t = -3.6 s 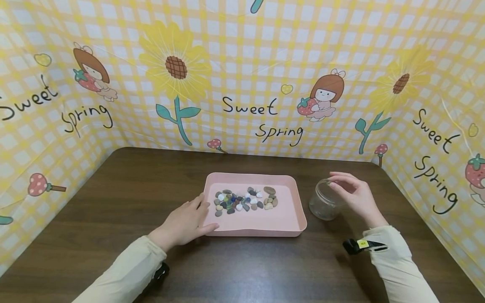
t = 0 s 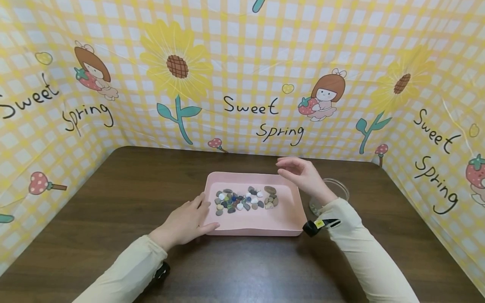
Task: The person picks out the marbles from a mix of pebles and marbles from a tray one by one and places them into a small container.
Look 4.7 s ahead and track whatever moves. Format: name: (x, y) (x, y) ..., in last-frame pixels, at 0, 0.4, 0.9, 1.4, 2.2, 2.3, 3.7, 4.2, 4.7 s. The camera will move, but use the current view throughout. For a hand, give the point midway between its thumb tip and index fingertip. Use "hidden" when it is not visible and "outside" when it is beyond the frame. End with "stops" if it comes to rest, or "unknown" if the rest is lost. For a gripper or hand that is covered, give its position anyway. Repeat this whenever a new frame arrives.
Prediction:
right hand: (269, 168) (256, 172) (247, 177) (242, 184) (240, 197) (239, 197) (239, 198) (239, 198) (240, 193)

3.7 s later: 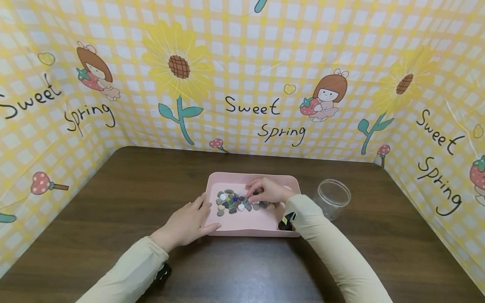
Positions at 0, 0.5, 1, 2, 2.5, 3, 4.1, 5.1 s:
blue glass marble: (248, 199) (248, 200) (249, 195) (256, 189) (260, 188) (265, 187) (276, 186) (288, 185)
right hand: (240, 199) (241, 198) (242, 194) (248, 186) (252, 186) (256, 186) (267, 184) (279, 184)

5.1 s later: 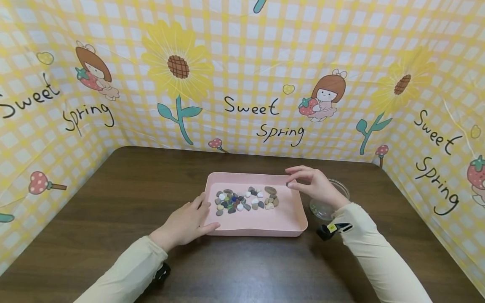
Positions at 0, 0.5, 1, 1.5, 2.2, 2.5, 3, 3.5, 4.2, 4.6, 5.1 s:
blue glass marble: (287, 185) (292, 185) (299, 185) (311, 185) (327, 186) (333, 186) hidden hidden hidden hidden hidden
right hand: (278, 183) (283, 184) (291, 184) (302, 184) (318, 185) (324, 185) (326, 188) (329, 190) (311, 171) unknown

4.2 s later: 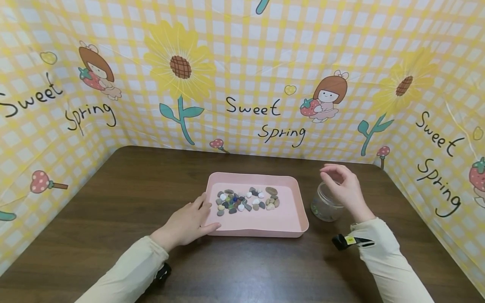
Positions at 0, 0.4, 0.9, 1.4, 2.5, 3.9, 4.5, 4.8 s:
pale green glass marble: (245, 202) (245, 202) (245, 202) (245, 202) (245, 201) (251, 189) (257, 187) (260, 187)

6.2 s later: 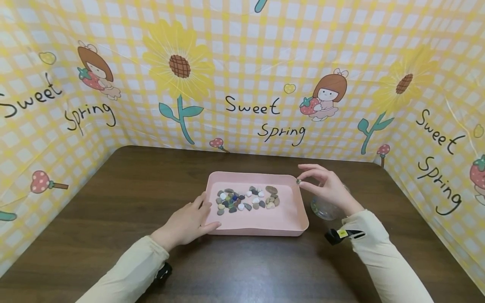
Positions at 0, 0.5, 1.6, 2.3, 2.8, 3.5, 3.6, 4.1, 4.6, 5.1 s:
pale green glass marble: (299, 181) (313, 183) hidden hidden hidden hidden hidden hidden hidden hidden
right hand: (290, 182) (305, 184) (328, 188) (333, 189) (333, 188) (302, 172) (295, 171) (261, 177) (238, 181) (231, 186)

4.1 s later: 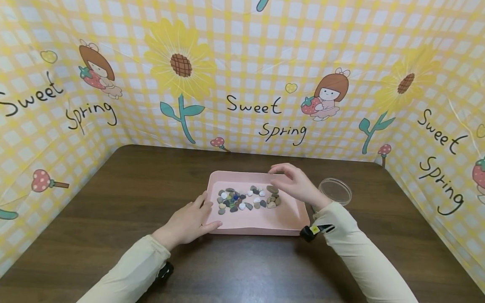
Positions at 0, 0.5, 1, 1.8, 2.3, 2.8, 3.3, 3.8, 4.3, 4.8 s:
dark red glass marble: (240, 201) (240, 201) (240, 201) (240, 201) (239, 200) (239, 198) (240, 193) (244, 189) (249, 188) (256, 186)
right hand: (262, 177) (239, 181) (232, 185) (232, 198) (232, 199) (232, 197) (233, 191) (237, 188) (242, 187) (248, 186)

